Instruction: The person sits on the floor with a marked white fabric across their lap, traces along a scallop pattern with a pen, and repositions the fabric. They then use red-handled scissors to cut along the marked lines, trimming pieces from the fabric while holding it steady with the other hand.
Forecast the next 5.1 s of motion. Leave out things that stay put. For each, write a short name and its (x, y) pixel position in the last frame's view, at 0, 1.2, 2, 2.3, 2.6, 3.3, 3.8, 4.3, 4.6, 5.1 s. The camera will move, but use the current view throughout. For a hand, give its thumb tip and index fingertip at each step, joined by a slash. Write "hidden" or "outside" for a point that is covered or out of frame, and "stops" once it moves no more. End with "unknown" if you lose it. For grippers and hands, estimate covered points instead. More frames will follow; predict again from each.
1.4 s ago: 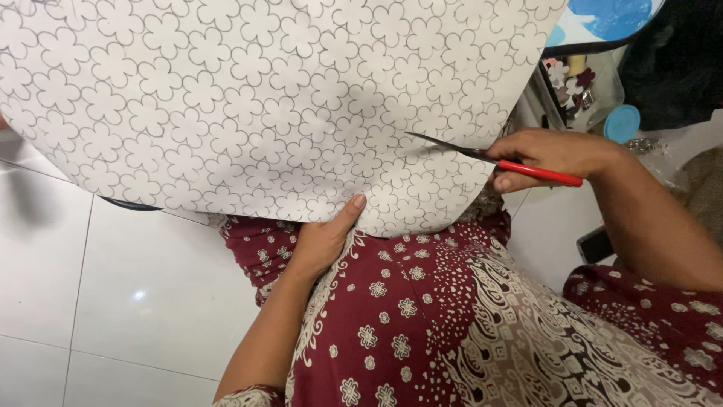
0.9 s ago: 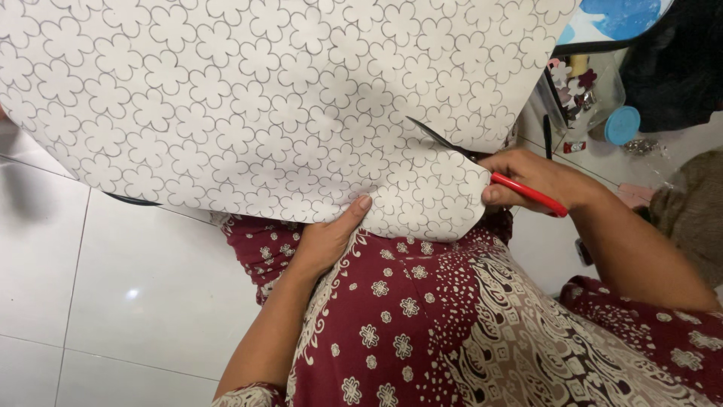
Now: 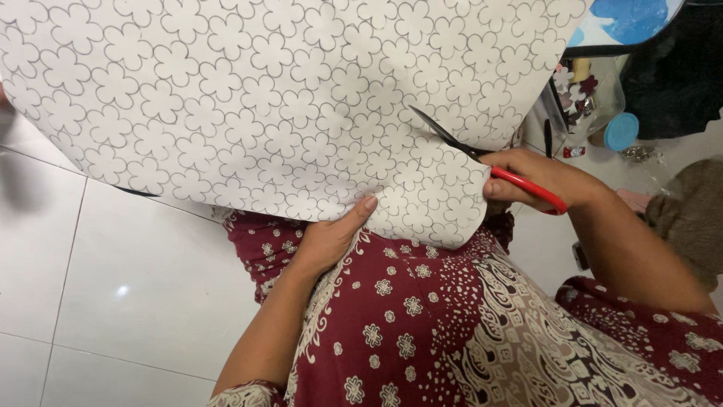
red-handled scissors: (488, 166) (487, 154) (471, 153) (467, 163) (462, 170) (464, 153) (473, 140) (461, 150) (443, 157) (442, 160)
large white flower-patterned fabric sheet: (294, 102) (286, 102) (293, 93) (294, 92) (294, 94) (298, 93) (295, 92) (302, 91) (309, 93) (305, 88)
left hand: (371, 200)/(374, 194) (361, 192)/(361, 186) (367, 196)/(371, 189) (369, 197)/(371, 193) (368, 197)/(369, 195) (369, 198)/(369, 195) (365, 197)/(368, 193) (348, 191)/(352, 188) (355, 199)/(358, 196) (352, 194)/(355, 193)
right hand: (483, 188)/(477, 193) (482, 186)/(499, 181) (466, 179)/(454, 173) (461, 184)/(445, 180) (454, 191)/(444, 189) (457, 174)/(447, 176) (461, 178)/(493, 167) (451, 181)/(458, 174) (436, 176)/(424, 174) (436, 183)/(429, 183)

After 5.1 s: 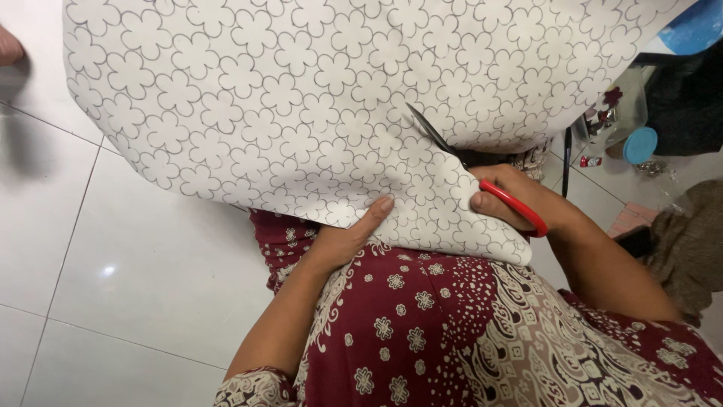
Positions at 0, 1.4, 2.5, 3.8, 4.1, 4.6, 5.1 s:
red-handled scissors: (476, 179) (484, 160) (468, 170) (475, 142) (473, 154) (452, 160) (454, 165)
large white flower-patterned fabric sheet: (352, 99) (364, 97) (369, 95) (381, 79) (383, 79) (390, 71) (395, 67)
left hand: (390, 203)/(386, 200) (397, 211)/(395, 207) (400, 215)/(398, 207) (394, 207)/(392, 202) (372, 216)/(374, 201) (361, 201)/(368, 196) (369, 205)/(373, 206)
right hand: (471, 200)/(458, 197) (477, 193)/(491, 184) (464, 194)/(465, 190) (467, 175)/(495, 172) (471, 181)/(489, 179) (447, 181)/(418, 162) (450, 185)/(427, 170)

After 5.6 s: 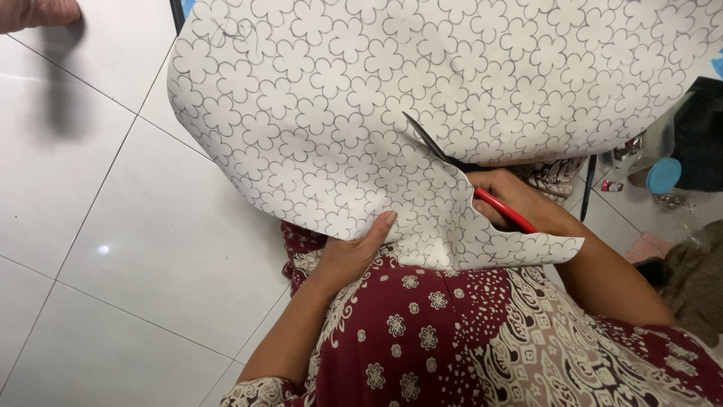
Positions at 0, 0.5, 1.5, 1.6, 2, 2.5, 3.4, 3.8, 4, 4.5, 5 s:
red-handled scissors: (474, 188) (490, 193) (492, 177) (495, 172) (495, 174) (480, 164) (476, 167) (472, 167) (472, 167) (474, 163) (464, 157)
large white flower-patterned fabric sheet: (429, 93) (438, 91) (437, 87) (439, 82) (438, 76) (445, 72) (445, 68) (444, 67) (446, 65) (445, 66) (448, 57)
left hand: (391, 219)/(395, 217) (394, 222)/(394, 214) (397, 220)/(396, 210) (398, 219)/(395, 209) (363, 207)/(365, 192) (372, 199)/(373, 187) (377, 204)/(379, 191) (377, 205)/(379, 191) (377, 204)/(379, 189) (374, 209)/(374, 192) (355, 197)/(353, 180)
right hand: (473, 206)/(453, 192) (479, 218)/(450, 185) (486, 211)/(502, 202) (488, 207)/(513, 199) (493, 208)/(501, 198) (475, 193)/(457, 178) (467, 194)/(469, 180) (462, 193)/(462, 172) (458, 193)/(466, 180) (461, 195)/(492, 187) (453, 182)/(451, 175)

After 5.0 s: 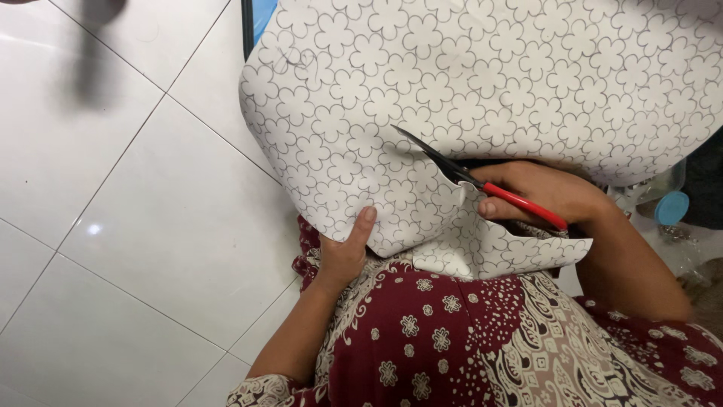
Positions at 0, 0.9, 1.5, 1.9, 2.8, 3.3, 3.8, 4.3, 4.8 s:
red-handled scissors: (482, 185) (473, 180) (484, 172) (463, 160) (463, 166) (464, 162) (444, 159) stops
large white flower-patterned fabric sheet: (474, 88) (476, 81) (479, 71) (479, 66) (478, 67) (479, 65) (482, 59) stops
left hand: (371, 214)/(370, 197) (378, 209)/(380, 195) (345, 196)/(344, 180) (356, 195)/(355, 180) (357, 196)/(356, 183) (345, 197)/(344, 176) (337, 188)/(332, 172) (343, 192)/(337, 176) (342, 192)/(334, 173)
right hand: (472, 210)/(466, 200) (468, 207)/(463, 198) (477, 202)/(470, 187) (463, 183)/(463, 186) (464, 191)/(456, 187) (460, 186)/(458, 184) (446, 178)/(449, 187) (439, 177)/(431, 181) (435, 178)/(430, 179)

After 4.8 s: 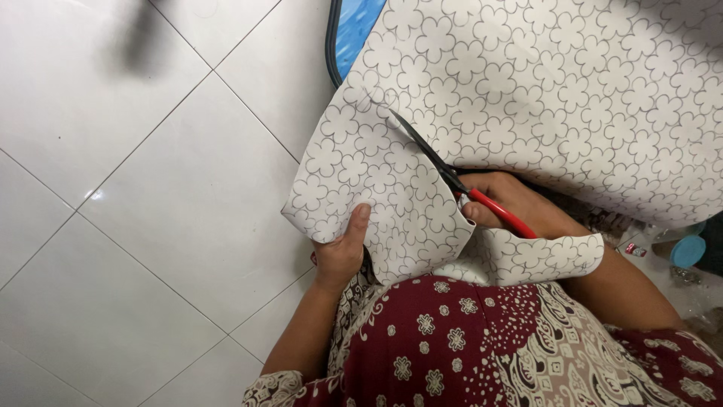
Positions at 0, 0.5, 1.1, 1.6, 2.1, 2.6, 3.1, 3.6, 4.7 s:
red-handled scissors: (467, 190) (475, 180) (457, 175) (452, 177) (458, 169) (455, 159) (456, 162) (435, 159) (439, 156)
large white flower-patterned fabric sheet: (522, 95) (523, 91) (536, 83) (539, 84) (543, 81) (546, 72) (545, 72) (559, 68) (579, 90)
left hand: (365, 211)/(360, 191) (351, 201)/(351, 185) (346, 200)/(351, 191) (353, 202)/(359, 196) (348, 201)/(352, 192) (352, 201)/(355, 194) (353, 200)/(356, 198) (361, 205)/(363, 201) (364, 209)/(367, 203)
right hand: (463, 211)/(453, 206) (470, 210)/(464, 198) (459, 197)/(452, 201) (453, 201)/(439, 198) (453, 194)/(457, 195) (456, 183)/(457, 187) (455, 190)/(446, 176) (438, 176)/(406, 170) (439, 177)/(429, 180)

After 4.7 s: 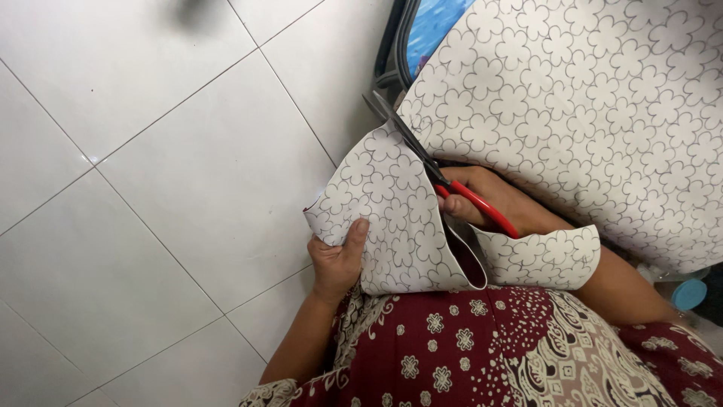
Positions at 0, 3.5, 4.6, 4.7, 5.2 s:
red-handled scissors: (445, 183) outside (575, 255) (578, 252) (574, 217)
strip of white flower-patterned fabric: (407, 226) hidden (638, 65) (636, 69) (622, 83)
right hand: (443, 204)/(431, 205) outside (594, 273)/(537, 268) (600, 269)/(541, 265) (587, 234)/(535, 232)

